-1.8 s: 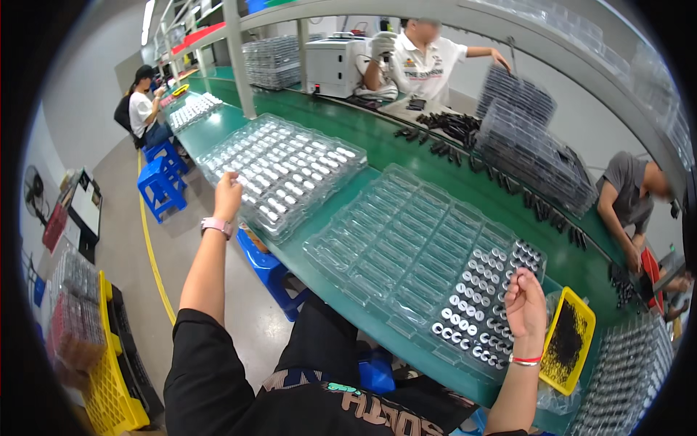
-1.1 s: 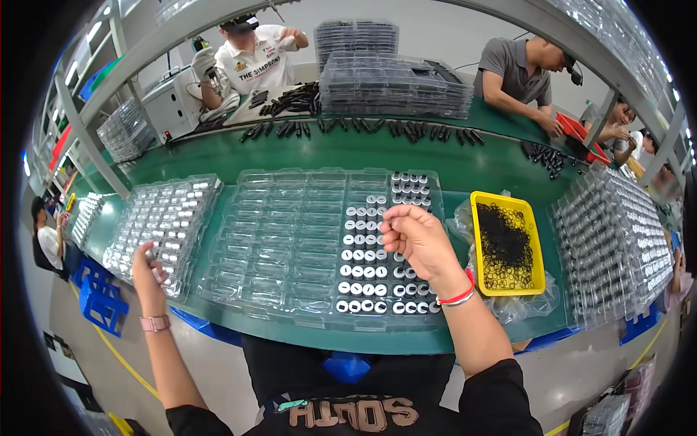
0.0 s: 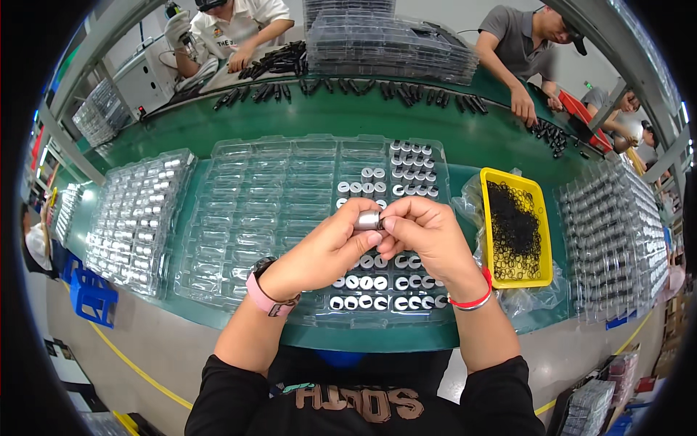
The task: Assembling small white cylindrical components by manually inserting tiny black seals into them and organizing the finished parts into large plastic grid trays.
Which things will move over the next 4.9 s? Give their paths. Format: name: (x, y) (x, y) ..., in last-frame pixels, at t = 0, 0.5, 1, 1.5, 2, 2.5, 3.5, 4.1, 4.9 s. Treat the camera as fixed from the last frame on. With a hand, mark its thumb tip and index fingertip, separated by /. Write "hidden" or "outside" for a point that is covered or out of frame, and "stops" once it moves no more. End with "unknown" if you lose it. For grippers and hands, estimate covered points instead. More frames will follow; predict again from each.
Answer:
small silver-white cylinder: (368, 220) (372, 226) (377, 227) (345, 149) (354, 169) stops
small silver-white cylinder: hidden hidden hidden hidden hidden (316, 160) (295, 241) (305, 250) (346, 271)
tiny black ring seal: hidden hidden hidden hidden hidden hidden (534, 227) (534, 228) (524, 215)
left hand: (378, 236)/(381, 215) (380, 238)/(375, 224) (374, 223)/(378, 225) (346, 159)/(353, 157) (349, 177)/(347, 168) (307, 157)/(310, 138) (284, 237)/(299, 215) (295, 247)/(311, 227) (344, 273)/(360, 251)
right hand: (388, 222)/(384, 221) (392, 232)/(390, 231) (395, 236)/(394, 235) (540, 202)/(537, 193) (542, 241)/(539, 236) (535, 232)/(532, 227) (538, 236)/(534, 233) (541, 230)/(537, 225) (530, 219)/(525, 212)

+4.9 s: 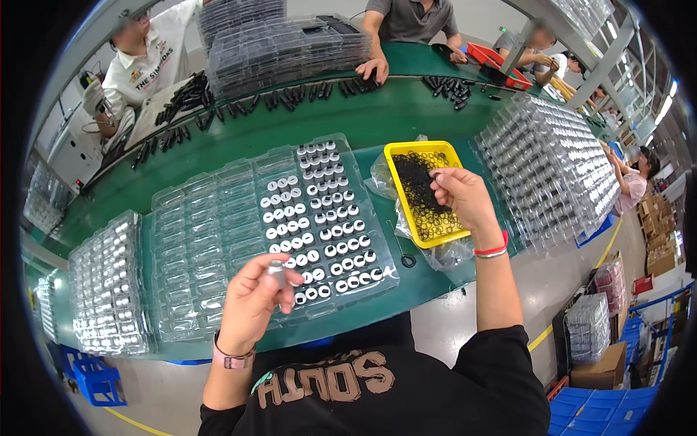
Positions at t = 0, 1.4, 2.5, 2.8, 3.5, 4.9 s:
small silver-white cylinder: (277, 276) (318, 274) (269, 202) (262, 189) stops
tiny black ring seal: (432, 178) (332, 277) hidden hidden hidden hidden
left hand: (278, 278)/(286, 255) (316, 277)/(320, 276) (254, 201)/(253, 185) (121, 304)/(122, 305) (116, 323)/(113, 326) (260, 304)/(270, 279)
right hand: (439, 180)/(433, 175) (341, 270)/(335, 270) (402, 237)/(394, 230) (392, 230)/(386, 224) (369, 235)/(364, 230) (305, 285)/(295, 280)

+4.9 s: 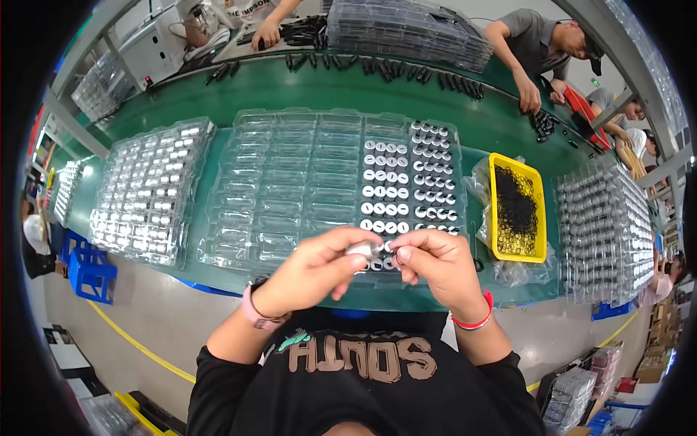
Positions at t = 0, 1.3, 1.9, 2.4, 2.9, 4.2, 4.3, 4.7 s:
small silver-white cylinder: (360, 252) (374, 243) (394, 173) (404, 136) stops
small silver-white cylinder: hidden (356, 280) (375, 187) (386, 133) (360, 203) (362, 232) (369, 226) (400, 236)
left hand: (353, 255)/(369, 233) (369, 229)/(384, 246) (392, 137)/(388, 133) (388, 127)/(394, 116) (352, 181)/(378, 190) (359, 220)/(379, 220) (365, 223)/(383, 220) (402, 249)/(408, 228)
right hand: (404, 251)/(395, 243) (444, 251)/(437, 242) (546, 249)/(546, 242) (528, 201)/(527, 197) (520, 196)/(518, 193) (534, 202)/(535, 198) (524, 201)/(526, 195) (442, 232)/(436, 224)

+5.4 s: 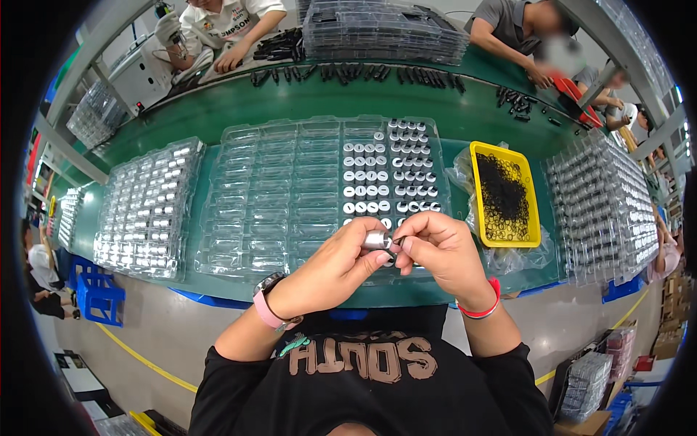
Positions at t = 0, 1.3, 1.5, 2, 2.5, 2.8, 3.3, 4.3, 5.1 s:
small silver-white cylinder: (377, 240) (378, 246) (379, 249) (384, 263) (353, 140) (370, 132) stops
tiny black ring seal: (396, 241) (390, 249) (391, 251) (391, 263) hidden hidden hidden hidden hidden
left hand: (382, 258)/(382, 236) (387, 261)/(385, 242) (387, 263)/(382, 244) (395, 271)/(385, 256) (351, 147)/(358, 139) (366, 139)/(366, 131) (182, 186)/(183, 183) (143, 235)/(141, 237) (145, 239)/(141, 236)
right hand: (404, 244)/(399, 241) (396, 252)/(393, 250) (394, 254)/(393, 251) (397, 265)/(397, 268) (451, 238)/(449, 235) (485, 249)/(484, 246) (491, 234)/(490, 232) (472, 235)/(472, 231) (454, 237)/(452, 233)

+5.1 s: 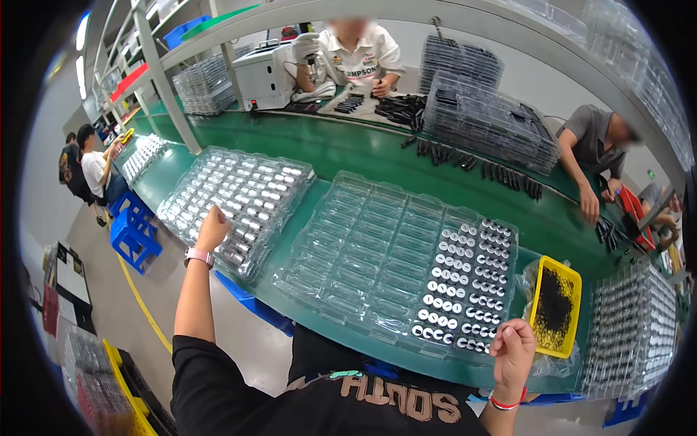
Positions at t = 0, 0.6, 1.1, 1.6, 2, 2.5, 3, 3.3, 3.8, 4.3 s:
small silver-white cylinder: hidden (442, 322) (447, 335) (454, 323) (460, 250) (446, 215) (451, 216) (459, 223) stops
small silver-white cylinder: hidden hidden hidden (432, 352) (430, 277) (436, 252) (440, 230) (442, 218) (400, 282) (394, 289)
left hand: (226, 223)/(223, 218) (442, 333)/(450, 320) (451, 347)/(450, 331) (453, 326)/(453, 337) (454, 250)/(459, 253) (445, 219)/(445, 211) (450, 220)/(449, 216) (452, 203)/(457, 202) (398, 291)/(410, 269) (391, 294)/(400, 276)
right hand: (508, 331)/(508, 328) (466, 331)/(463, 326) (464, 340)/(464, 337) (503, 375)/(496, 385) unknown

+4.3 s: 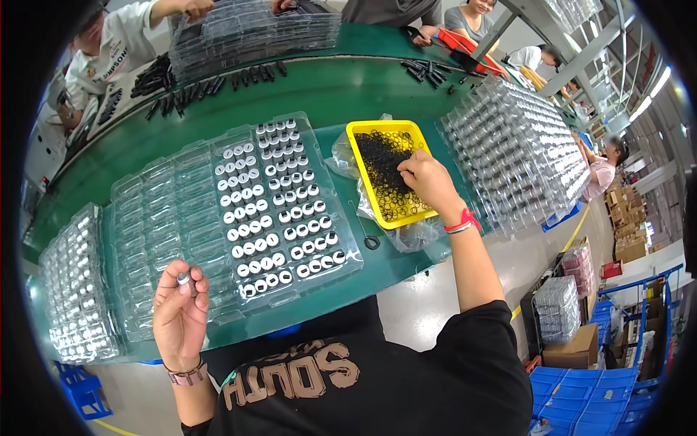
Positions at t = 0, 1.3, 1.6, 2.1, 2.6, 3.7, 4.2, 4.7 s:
small silver-white cylinder: (186, 282) (203, 286) (209, 284) (271, 271) (272, 283) (265, 280) (268, 284) (277, 294)
tiny black ring seal: hidden (413, 164) (412, 163) (313, 251) (284, 279) (282, 274) (280, 283) (285, 290)
left hand: (187, 290)/(182, 264) (201, 287)/(204, 265) (214, 289)/(214, 265) (276, 286)/(280, 263) (284, 293)/(275, 272) (272, 287)/(273, 274) (281, 297)/(273, 277) (289, 303)/(276, 287)
right hand: (408, 174)/(404, 170) (417, 164)/(414, 164) (416, 168)/(415, 166) (321, 251)/(321, 249) (294, 281)/(294, 281) (288, 272)/(282, 270) (286, 284)/(283, 285) (294, 284)/(288, 282)

